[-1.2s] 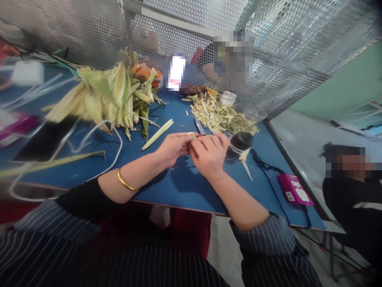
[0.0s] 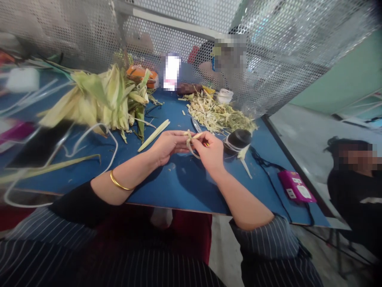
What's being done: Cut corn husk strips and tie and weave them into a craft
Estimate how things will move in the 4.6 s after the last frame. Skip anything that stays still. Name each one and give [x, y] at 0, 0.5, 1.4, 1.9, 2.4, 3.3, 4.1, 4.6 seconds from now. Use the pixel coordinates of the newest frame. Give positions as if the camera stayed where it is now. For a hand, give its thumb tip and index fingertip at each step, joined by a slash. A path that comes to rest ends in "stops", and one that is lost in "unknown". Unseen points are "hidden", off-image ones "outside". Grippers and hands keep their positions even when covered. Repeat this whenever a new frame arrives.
small woven corn husk strip piece: [190, 140] [185, 135] [191, 139] [188, 134] [187, 136] [190, 140] [191, 150] [196, 151]
left hand: [193, 137]/[196, 136] [189, 135]/[191, 133] [194, 143]/[198, 142] [191, 137]/[191, 137] [192, 141]/[190, 137] [192, 142]/[192, 140] [189, 150]/[192, 153] [200, 156]/[198, 157]
right hand: [194, 140]/[194, 143] [197, 139]/[195, 130] [195, 137]/[196, 142] [194, 139]/[191, 139] [193, 138]/[191, 136] [192, 141]/[195, 139] stops

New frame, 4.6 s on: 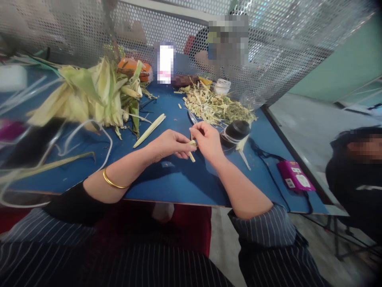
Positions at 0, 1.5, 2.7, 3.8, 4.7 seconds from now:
small woven corn husk strip piece: [192, 144] [183, 125] [179, 126] [182, 129] [188, 141]
left hand: [196, 149]/[194, 151] [189, 125]/[189, 131] [182, 121]/[181, 122] [182, 122]/[185, 129] unknown
right hand: [192, 129]/[192, 134] [179, 134]/[178, 140] [185, 131]/[189, 137] [193, 124]/[190, 129] [189, 130]/[189, 134]

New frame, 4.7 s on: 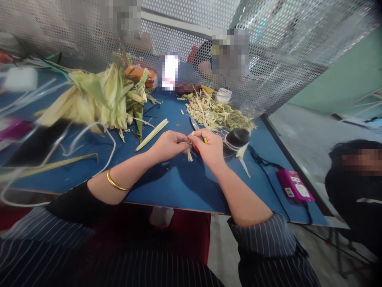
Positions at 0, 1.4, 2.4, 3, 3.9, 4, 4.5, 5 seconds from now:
small woven corn husk strip piece: [190, 146] [187, 130] [185, 132] [184, 132] [190, 142] [190, 141] [188, 132] [189, 135]
right hand: [191, 136]/[191, 139] [184, 142]/[185, 148] [191, 138]/[192, 146] [189, 137]/[191, 146] [197, 131]/[199, 139] [199, 129]/[197, 134] stops

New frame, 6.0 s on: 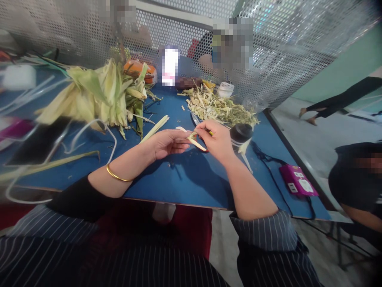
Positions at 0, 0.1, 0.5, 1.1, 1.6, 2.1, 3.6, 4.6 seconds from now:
small woven corn husk strip piece: [191, 138] [191, 138] [192, 140] [187, 130] stops
left hand: [192, 133]/[192, 135] [192, 133]/[190, 137] [197, 138]/[194, 143] [187, 129]/[188, 130] [188, 128]/[189, 129] [190, 129]/[188, 130] [188, 130]/[190, 135] [191, 133]/[193, 132]
right hand: [198, 129]/[197, 133] [198, 129]/[197, 133] [196, 130]/[195, 135] [188, 134]/[188, 136] [189, 136]/[184, 136] [195, 131]/[193, 135] [192, 135]/[191, 136] [188, 138]/[186, 141]

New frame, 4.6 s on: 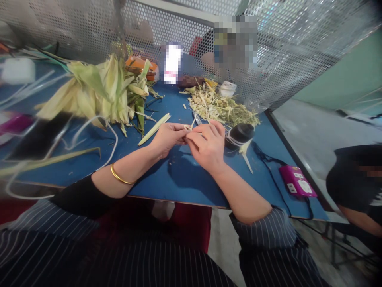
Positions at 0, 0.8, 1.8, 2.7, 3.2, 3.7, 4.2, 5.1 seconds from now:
left hand: [193, 131]/[196, 131] [191, 131]/[191, 126] [193, 135]/[195, 133] [195, 137]/[196, 135] [193, 132]/[195, 132] [195, 134]/[197, 134] [190, 136]/[194, 135] [189, 139]/[194, 143]
right hand: [190, 137]/[188, 139] [195, 130]/[196, 129] [196, 130]/[195, 133] [194, 130]/[198, 136] [199, 127]/[194, 127] [196, 128]/[197, 129] [193, 133]/[196, 139] [193, 133]/[195, 140]

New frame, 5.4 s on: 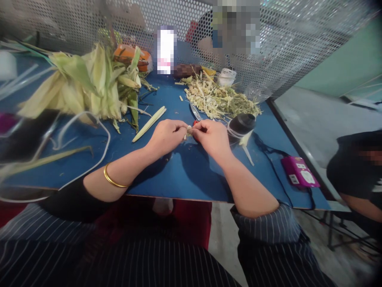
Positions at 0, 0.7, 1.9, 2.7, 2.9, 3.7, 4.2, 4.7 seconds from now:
small woven corn husk strip piece: [189, 130] [187, 130] [186, 129] [190, 131] [190, 134] [190, 139] [192, 142] [191, 131]
left hand: [183, 131]/[190, 137] [182, 131]/[188, 137] [184, 124]/[186, 134] [193, 127]/[192, 136] [194, 133]/[194, 138] [193, 143]/[193, 142] [195, 140]/[193, 141] [193, 127]/[189, 131]
right hand: [189, 127]/[192, 133] [192, 130]/[191, 134] [194, 129]/[191, 128] [193, 127]/[194, 129] [191, 127]/[192, 130] [188, 134]/[189, 135] [186, 129]/[189, 132] [194, 121]/[195, 126]

